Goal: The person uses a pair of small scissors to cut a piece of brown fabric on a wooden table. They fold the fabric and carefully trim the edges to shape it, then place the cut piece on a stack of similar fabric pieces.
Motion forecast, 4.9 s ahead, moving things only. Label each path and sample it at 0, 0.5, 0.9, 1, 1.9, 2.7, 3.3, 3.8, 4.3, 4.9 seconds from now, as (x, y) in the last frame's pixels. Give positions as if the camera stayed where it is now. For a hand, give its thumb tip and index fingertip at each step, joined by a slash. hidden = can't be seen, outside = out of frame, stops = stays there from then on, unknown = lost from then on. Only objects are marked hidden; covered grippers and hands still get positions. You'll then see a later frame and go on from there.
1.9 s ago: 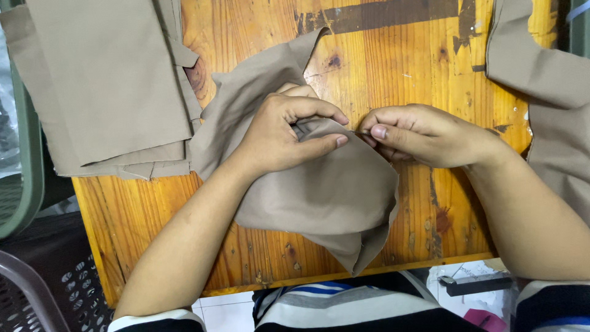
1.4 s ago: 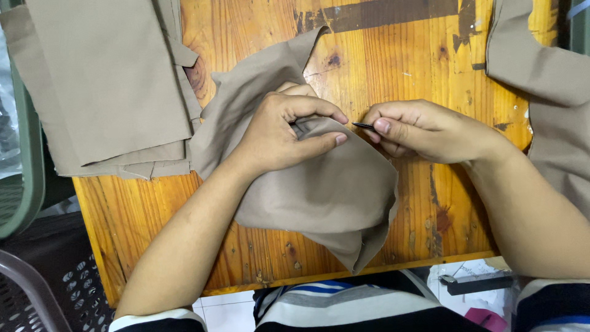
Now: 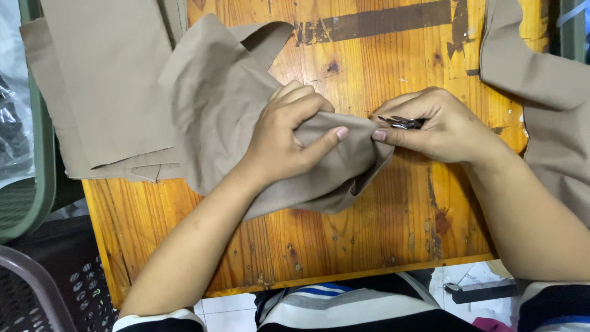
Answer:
brown fabric piece: (263, 134) (271, 136) (272, 137) (271, 136) (272, 137) (273, 137) (274, 136) (269, 128) (275, 134) (309, 138)
small black thread scissors: (402, 123) (398, 106) (390, 109) (386, 112) (379, 118) (383, 118) (386, 112) (412, 111) (417, 117) (462, 65)
left hand: (345, 130)/(329, 120) (343, 129)/(337, 113) (346, 127)/(349, 121) (347, 127)/(349, 121) (345, 127)/(353, 119) (347, 129)/(351, 122) (348, 133)/(350, 129) (326, 108)/(328, 105) (325, 100)/(321, 111) (307, 86)/(309, 89)
right hand: (371, 142)/(381, 158) (371, 134)/(377, 131) (376, 112)/(359, 96) (370, 122)/(359, 97) (361, 128)/(361, 110) (350, 133)/(348, 109) (347, 113)/(345, 109) (372, 140)/(388, 121) (368, 123)/(404, 107) (427, 102)/(454, 79)

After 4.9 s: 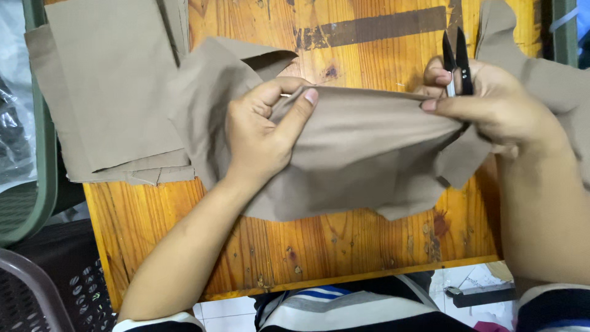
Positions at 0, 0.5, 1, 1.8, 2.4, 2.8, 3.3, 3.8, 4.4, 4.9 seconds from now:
brown fabric piece: (309, 143) (315, 139) (317, 160) stops
small black thread scissors: (458, 72) (510, 53) (426, 120) (426, 103) (373, 128) (372, 128) (376, 126) stops
left hand: (307, 92)/(309, 95) (301, 89)/(295, 94) (327, 126)/(325, 127) (345, 135)/(346, 127) stops
right hand: (425, 107)/(451, 86) (453, 78)/(504, 57) (366, 129)/(416, 130) (386, 117)/(415, 105) (351, 139)/(352, 119) (350, 136)/(352, 120) (354, 140)/(355, 118) (359, 137)/(360, 114) (359, 136)/(358, 121) (358, 136)/(358, 119)

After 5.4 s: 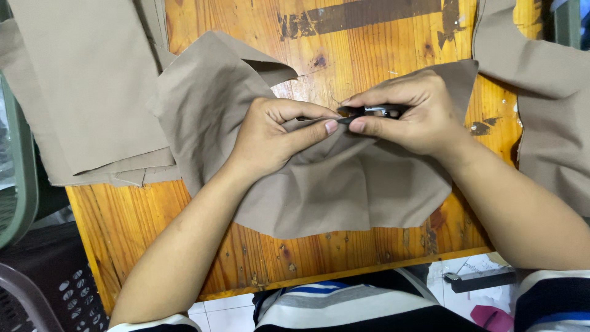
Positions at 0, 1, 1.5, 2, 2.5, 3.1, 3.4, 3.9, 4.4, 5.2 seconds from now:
small black thread scissors: (371, 112) (383, 110) (390, 91) (379, 105) (373, 111) (375, 111) (376, 111) (375, 112) (377, 114) (380, 117)
left hand: (334, 127)/(339, 117) (333, 128)/(335, 122) (335, 131)/(311, 120) (332, 119)/(330, 111) (336, 123)/(333, 120) (337, 126)/(334, 124) (337, 126)/(334, 123) (337, 126)/(334, 124) (335, 126)/(330, 126) (339, 131)/(337, 125)
right hand: (350, 128)/(349, 102) (348, 119)/(344, 112) (366, 98)/(356, 90) (357, 114)/(350, 96) (350, 119)/(349, 106) (351, 121)/(350, 108) (351, 120)/(349, 108) (350, 122)/(351, 111) (376, 100)/(363, 86) (342, 128)/(343, 112)

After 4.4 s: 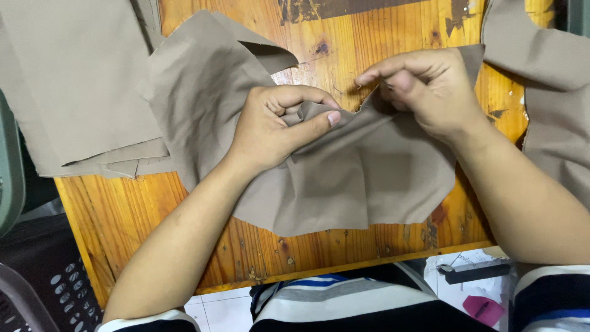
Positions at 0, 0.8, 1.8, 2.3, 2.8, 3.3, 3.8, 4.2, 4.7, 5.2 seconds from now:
brown fabric piece: (304, 152) (304, 154) (305, 151) (306, 150) (307, 151) (303, 150) (300, 151) (295, 149) stops
small black thread scissors: (381, 105) (384, 108) (400, 81) (395, 90) (404, 70) (401, 87) (407, 87) (387, 90) (384, 107) (373, 102)
left hand: (338, 117)/(333, 117) (342, 123)/(340, 117) (339, 113)/(332, 114) (338, 111)/(328, 115) (338, 111)/(328, 115) (325, 103)/(320, 92) (333, 102)/(339, 101) (338, 108)/(336, 97) (338, 104)/(324, 98) (337, 106)/(317, 100)
right hand: (381, 90)/(367, 76) (345, 120)/(346, 103) (364, 84)/(363, 92) (356, 108)/(351, 94) (368, 76)/(366, 79) (373, 95)/(382, 111) (373, 101)/(377, 102) (359, 104)/(362, 113) (357, 115)/(365, 123) (365, 101)/(350, 92)

